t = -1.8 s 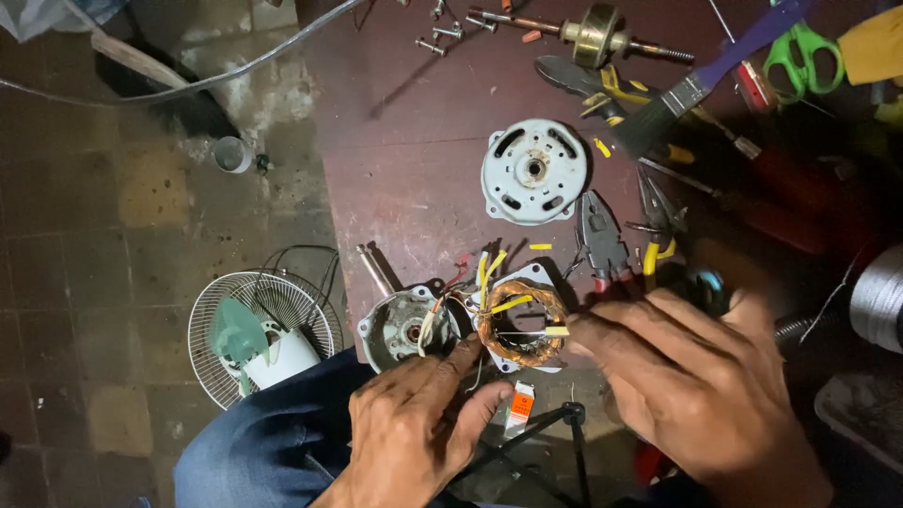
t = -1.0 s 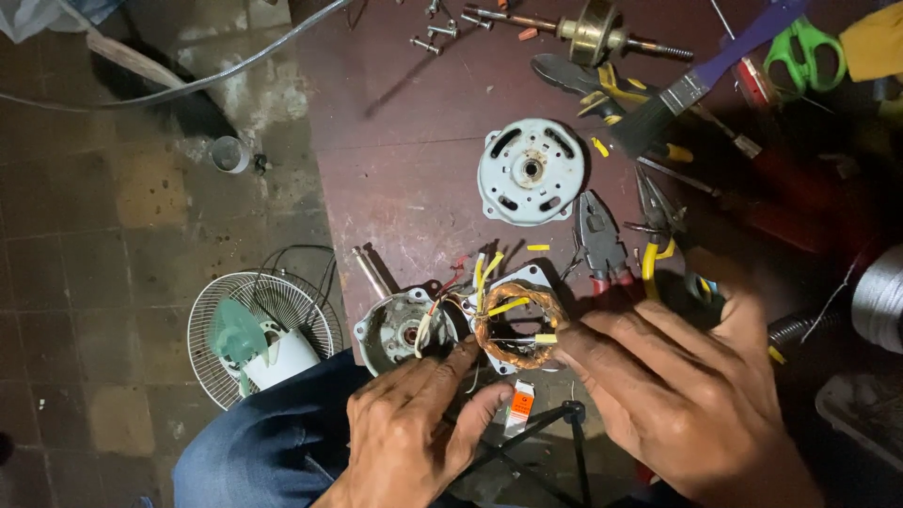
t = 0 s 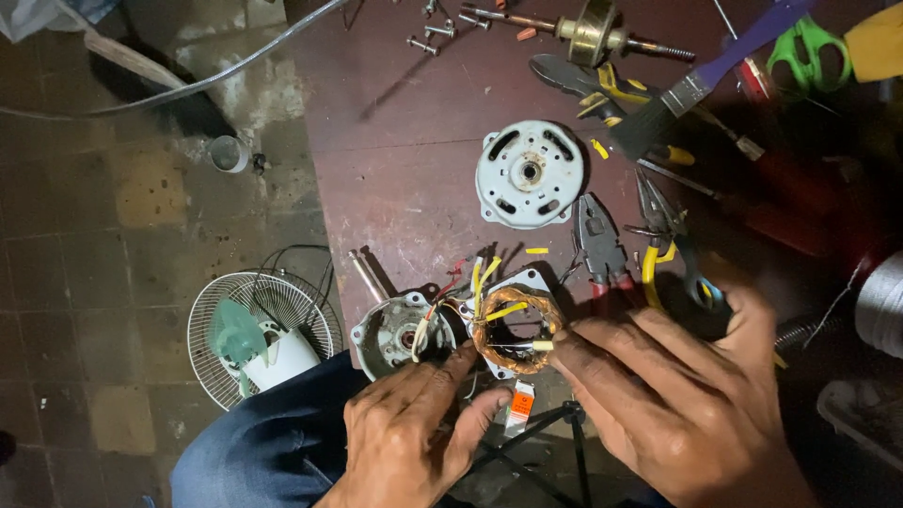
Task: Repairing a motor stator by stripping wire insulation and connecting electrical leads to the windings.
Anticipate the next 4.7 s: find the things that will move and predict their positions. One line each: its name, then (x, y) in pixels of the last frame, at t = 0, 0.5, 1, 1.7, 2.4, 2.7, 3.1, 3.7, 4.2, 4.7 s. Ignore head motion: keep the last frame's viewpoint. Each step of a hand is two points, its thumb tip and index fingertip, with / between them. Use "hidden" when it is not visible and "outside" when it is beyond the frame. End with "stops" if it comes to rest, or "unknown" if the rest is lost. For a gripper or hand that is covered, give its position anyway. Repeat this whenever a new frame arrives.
left hand: (501, 394)/(475, 341) (499, 392)/(470, 344) (500, 395)/(472, 342) (497, 395)/(471, 345) (496, 395)/(471, 342) (496, 396)/(470, 345) (496, 397)/(470, 341) (500, 397)/(470, 343) (459, 366)/(473, 338) (474, 360)/(479, 357)

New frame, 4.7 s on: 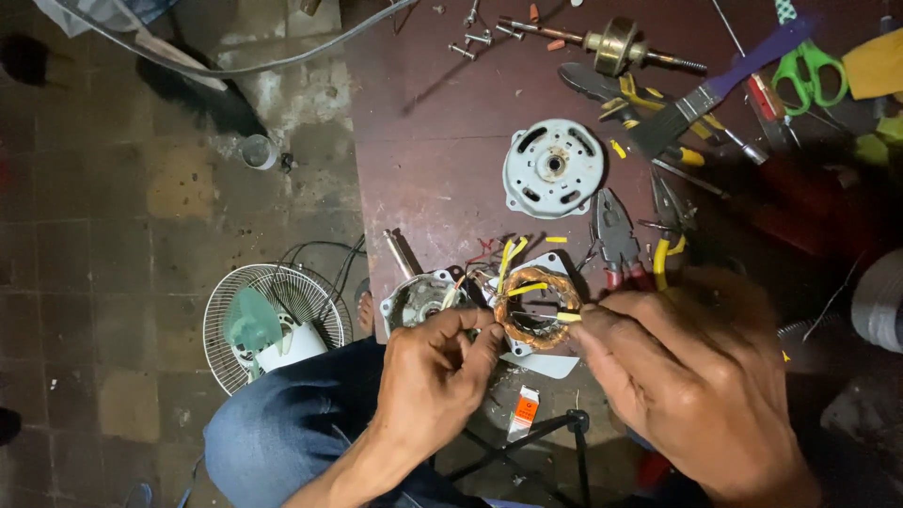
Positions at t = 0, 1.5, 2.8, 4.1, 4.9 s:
yellow utility knife: (569, 317) (575, 317) (543, 331) (522, 343) (521, 352)
left hand: (496, 331)/(500, 332) (482, 317)/(478, 319) (492, 344)/(490, 314) (496, 352)/(495, 323) (498, 352)/(494, 321)
right hand: (572, 321)/(588, 323) (582, 323)/(592, 321) (565, 360)/(574, 331) (559, 381)/(529, 368) (568, 382)/(541, 381)

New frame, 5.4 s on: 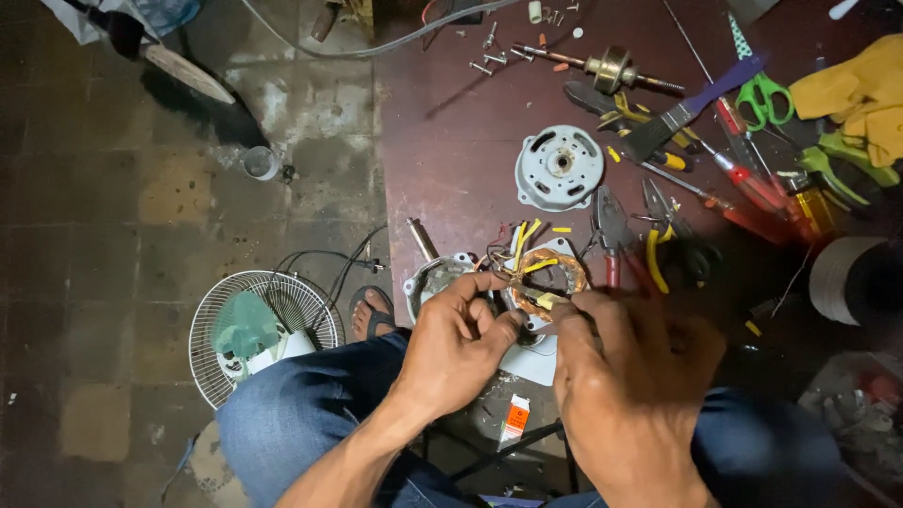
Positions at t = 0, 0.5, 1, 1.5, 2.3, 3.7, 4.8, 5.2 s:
yellow utility knife: (550, 302) (559, 305) (546, 355) (506, 364) (503, 386) (498, 375) (548, 375) (545, 368)
left hand: (517, 315)/(512, 293) (496, 296)/(512, 289) (492, 299)/(500, 286) (485, 310)/(506, 285) (489, 307)/(510, 289) (486, 309)/(510, 290) (498, 296)/(511, 288) (490, 297)/(508, 294)
right hand: (575, 330)/(557, 320) (580, 323)/(568, 315) (540, 377)/(556, 364) (498, 361)/(516, 360) (502, 348)/(507, 343) (498, 356)/(506, 350) (541, 393)/(548, 387) (540, 388)/(546, 381)

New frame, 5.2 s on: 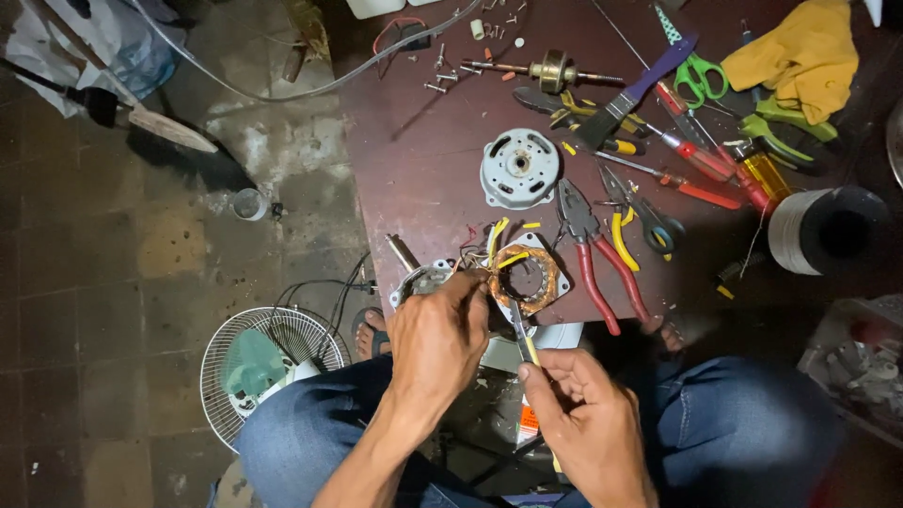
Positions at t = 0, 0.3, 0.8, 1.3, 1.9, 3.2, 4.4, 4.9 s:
yellow utility knife: (531, 356) (530, 353) (540, 350) (548, 347) (580, 308) (575, 324) (554, 255) (551, 261)
left hand: (467, 295)/(485, 291) (475, 290)/(479, 308) (474, 292)/(484, 302) (487, 290)/(482, 286) (477, 296)/(475, 295) (480, 289)/(473, 299) (473, 299)/(476, 295) (480, 298)/(477, 295)
right hand: (527, 375)/(533, 368) (527, 374)/(530, 366) (538, 374)/(543, 361) (545, 370)/(551, 359) (512, 329)/(570, 273) (511, 332)/(580, 273) (506, 282)/(544, 239) (518, 278)/(545, 236)

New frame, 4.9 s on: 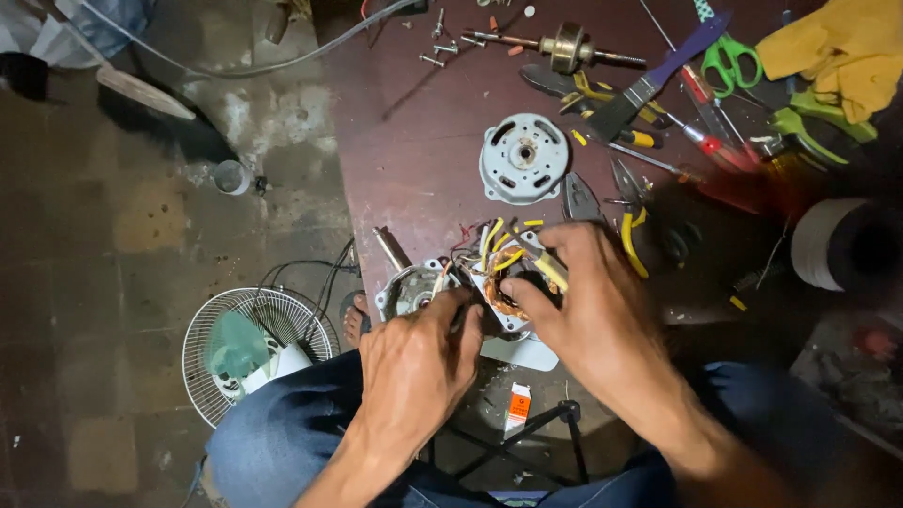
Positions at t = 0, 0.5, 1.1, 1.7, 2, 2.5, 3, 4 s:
yellow utility knife: (552, 270) (552, 293) (529, 295) (520, 290) stops
left hand: (472, 309)/(469, 304) (493, 316)/(466, 299) (489, 309)/(484, 286) (491, 313)/(483, 295) stops
right hand: (515, 287)/(547, 241) (570, 304)/(556, 296) (571, 301)/(545, 292) (579, 297)/(531, 289) (576, 291)/(531, 290) (567, 285)/(535, 282) (560, 281)/(532, 275) (554, 284)/(534, 279)

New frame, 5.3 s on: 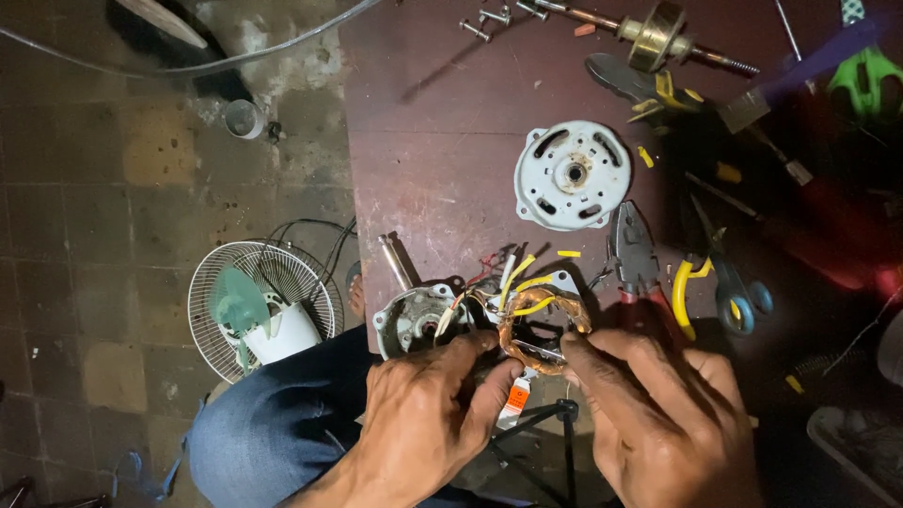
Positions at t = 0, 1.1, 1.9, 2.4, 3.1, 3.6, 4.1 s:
left hand: (508, 367)/(497, 333) (515, 385)/(500, 350) (515, 377)/(504, 337) (515, 375)/(492, 348) (505, 388)/(512, 340) (484, 383)/(510, 338) (508, 388)/(514, 336)
right hand: (598, 364)/(565, 347) (568, 377)/(562, 350) (564, 364)/(559, 340) (562, 363)/(561, 341) (564, 362)/(558, 341) (565, 361)/(560, 343) (572, 374)/(564, 341)

